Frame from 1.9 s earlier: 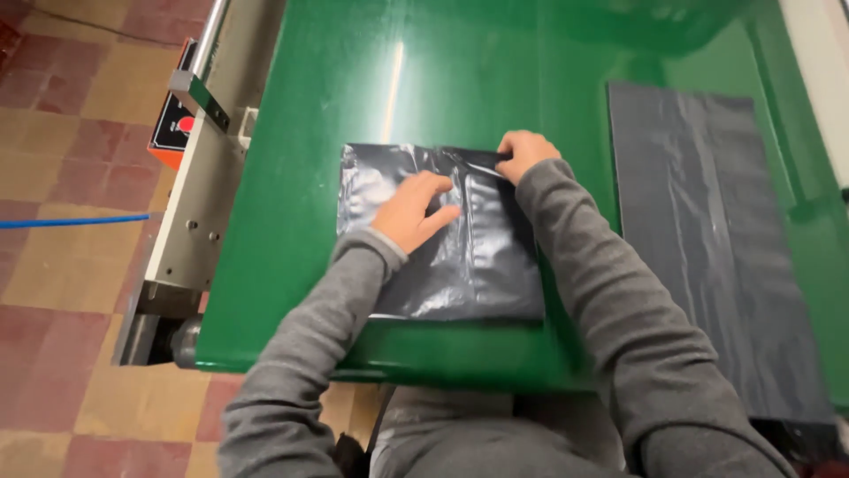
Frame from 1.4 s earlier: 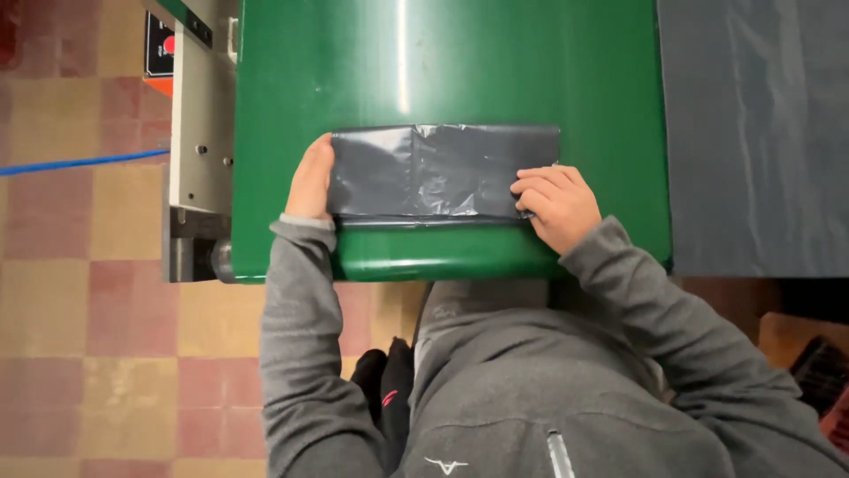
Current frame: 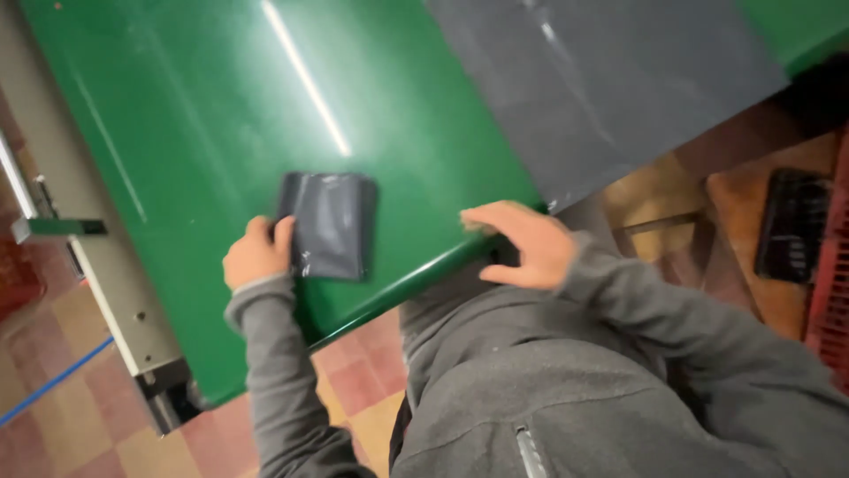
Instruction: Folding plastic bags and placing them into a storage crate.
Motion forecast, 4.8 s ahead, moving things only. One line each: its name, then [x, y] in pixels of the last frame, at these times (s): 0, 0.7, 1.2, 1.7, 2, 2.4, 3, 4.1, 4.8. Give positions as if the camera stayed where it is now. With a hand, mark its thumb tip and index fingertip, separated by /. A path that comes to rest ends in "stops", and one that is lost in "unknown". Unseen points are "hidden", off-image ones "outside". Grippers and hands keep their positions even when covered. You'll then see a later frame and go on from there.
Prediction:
dark gray plastic bag: [328, 226] [303, 232] stops
dark gray plastic bag: [604, 80] [542, 51] [500, 37] [481, 32] [493, 25] [489, 13] [501, 55] [542, 83] [378, 179]
left hand: [294, 218]/[274, 228] [546, 218]/[542, 206] outside outside outside outside/[432, 9] [424, 83]/[400, 71] [505, 78]/[484, 78] [329, 188]/[308, 181]
right hand: [488, 263]/[466, 211] [721, 159]/[704, 138] outside outside outside outside [601, 61]/[592, 52] [581, 100]/[567, 86] [417, 167]/[407, 116]

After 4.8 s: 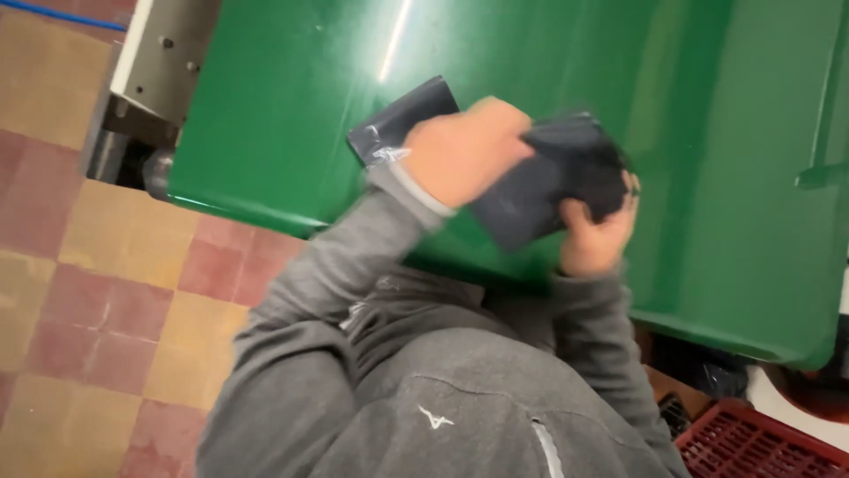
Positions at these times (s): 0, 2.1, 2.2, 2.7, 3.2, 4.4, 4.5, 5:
dark gray plastic bag: hidden hidden hidden [507, 0] [450, 109] [437, 128] [441, 120] [441, 181]
right hand: [570, 201]/[607, 163] outside outside [643, 381]/[675, 361] [474, 301]/[467, 286] [512, 56]/[517, 39] [516, 62]/[514, 44] [510, 236]/[503, 222]

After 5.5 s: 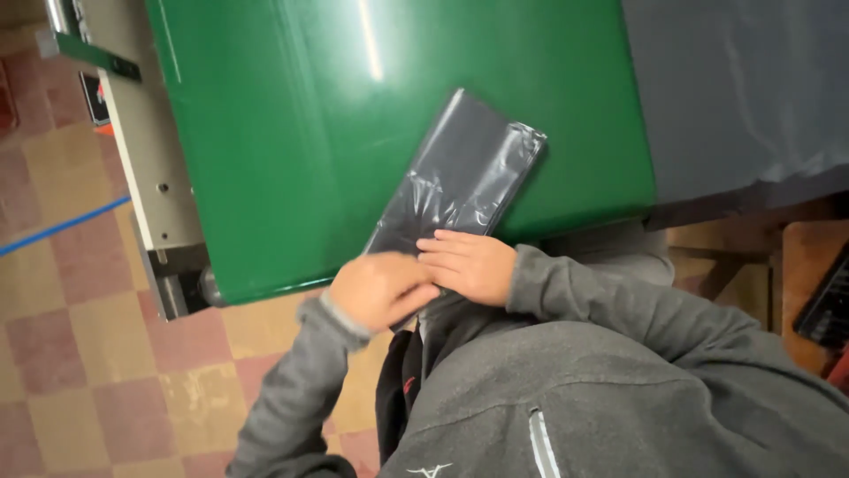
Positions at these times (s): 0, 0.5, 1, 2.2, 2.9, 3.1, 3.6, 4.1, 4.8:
dark gray plastic bag: [451, 193] [467, 162] [415, 157] stops
dark gray plastic bag: [743, 93] [743, 93] [743, 93] [663, 58] [654, 45] [654, 86] [661, 76] [666, 106] [749, 111]
left hand: [424, 288]/[418, 276] [413, 161]/[396, 178] [603, 228]/[642, 174] outside outside/[583, 3] outside/[553, 20] [594, 156]/[606, 105] [618, 164]/[616, 154] [741, 54]/[739, 37]
right hand: [448, 275]/[422, 258] [512, 191]/[500, 188] [678, 231]/[674, 205] outside outside [821, 91]/[829, 79] [784, 138]/[781, 127] [632, 179]/[642, 153] [764, 168]/[766, 156]

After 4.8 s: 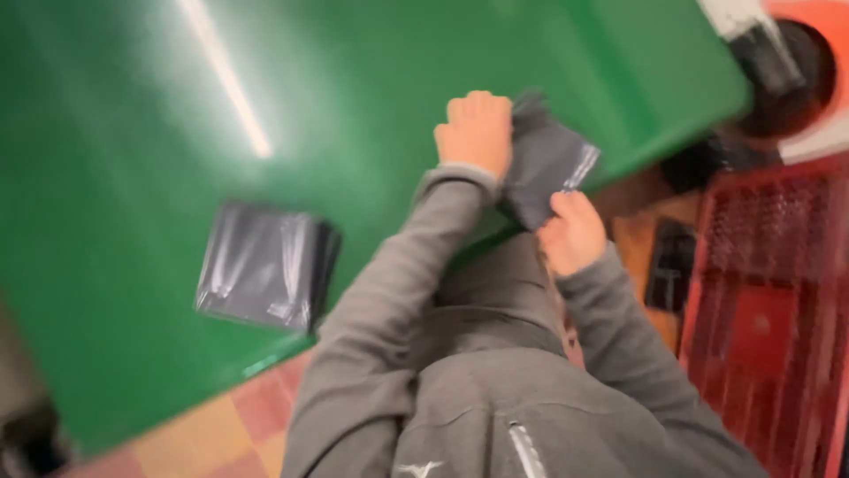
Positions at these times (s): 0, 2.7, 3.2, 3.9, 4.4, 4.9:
dark gray plastic bag: [547, 159] outside hidden hidden hidden hidden
dark gray plastic bag: hidden hidden outside outside [231, 255] [285, 218]
right hand: [564, 206]/[561, 197] outside unknown

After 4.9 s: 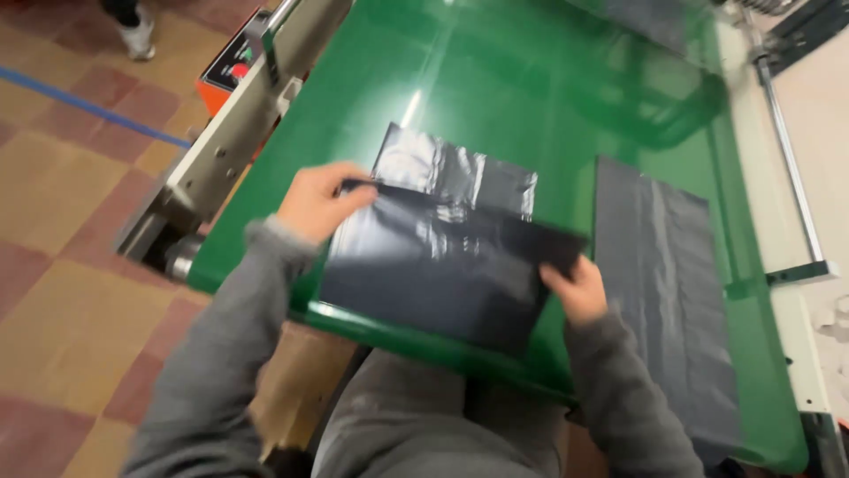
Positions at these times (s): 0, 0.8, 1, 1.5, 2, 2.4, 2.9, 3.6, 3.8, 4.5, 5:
dark gray plastic bag: [444, 252] [457, 224] [456, 223] [444, 244] [467, 244] [487, 281] [494, 266] [477, 266] stops
dark gray plastic bag: [663, 292] [663, 292] [663, 292] [663, 292] [663, 292] [663, 292] [663, 292] [641, 329] [641, 353] [567, 299] [585, 308]
left hand: [372, 196]/[371, 186] [411, 139]/[405, 124] [454, 178]/[448, 161] [348, 170]/[374, 189] [379, 270]/[386, 253] [438, 278]/[433, 294] [455, 243]/[431, 242] [633, 430]/[664, 431] [633, 449]/[673, 451] [581, 209]/[575, 205] [623, 247]/[611, 257]
right hand: [543, 271]/[543, 249] [508, 185]/[525, 168] [503, 182]/[515, 168] [512, 291]/[508, 279] [495, 311]/[490, 286] [443, 339]/[436, 322] [500, 306]/[492, 298] [604, 477]/[619, 448] outside [694, 288]/[715, 279] [699, 290]/[708, 281]

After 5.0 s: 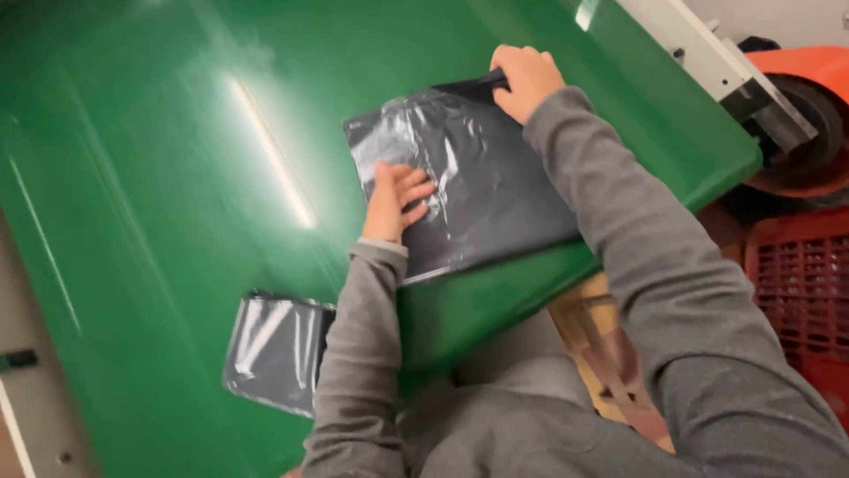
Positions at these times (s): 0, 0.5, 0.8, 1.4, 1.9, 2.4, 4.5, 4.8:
dark gray plastic bag: [464, 179] [464, 225] [446, 241] [504, 216] [517, 239] [252, 352] hidden hidden
left hand: [379, 162]/[399, 160] [375, 207]/[363, 196] [430, 277]/[424, 266] [480, 188]/[465, 197] [463, 253]/[459, 242] [249, 323]/[223, 315] [433, 364]/[431, 361] [404, 404]/[393, 390]
right hand: [501, 94]/[499, 77] [562, 233]/[548, 226] [500, 278]/[477, 251] [565, 227]/[548, 211] [555, 230]/[551, 223] [301, 331]/[296, 291] outside outside

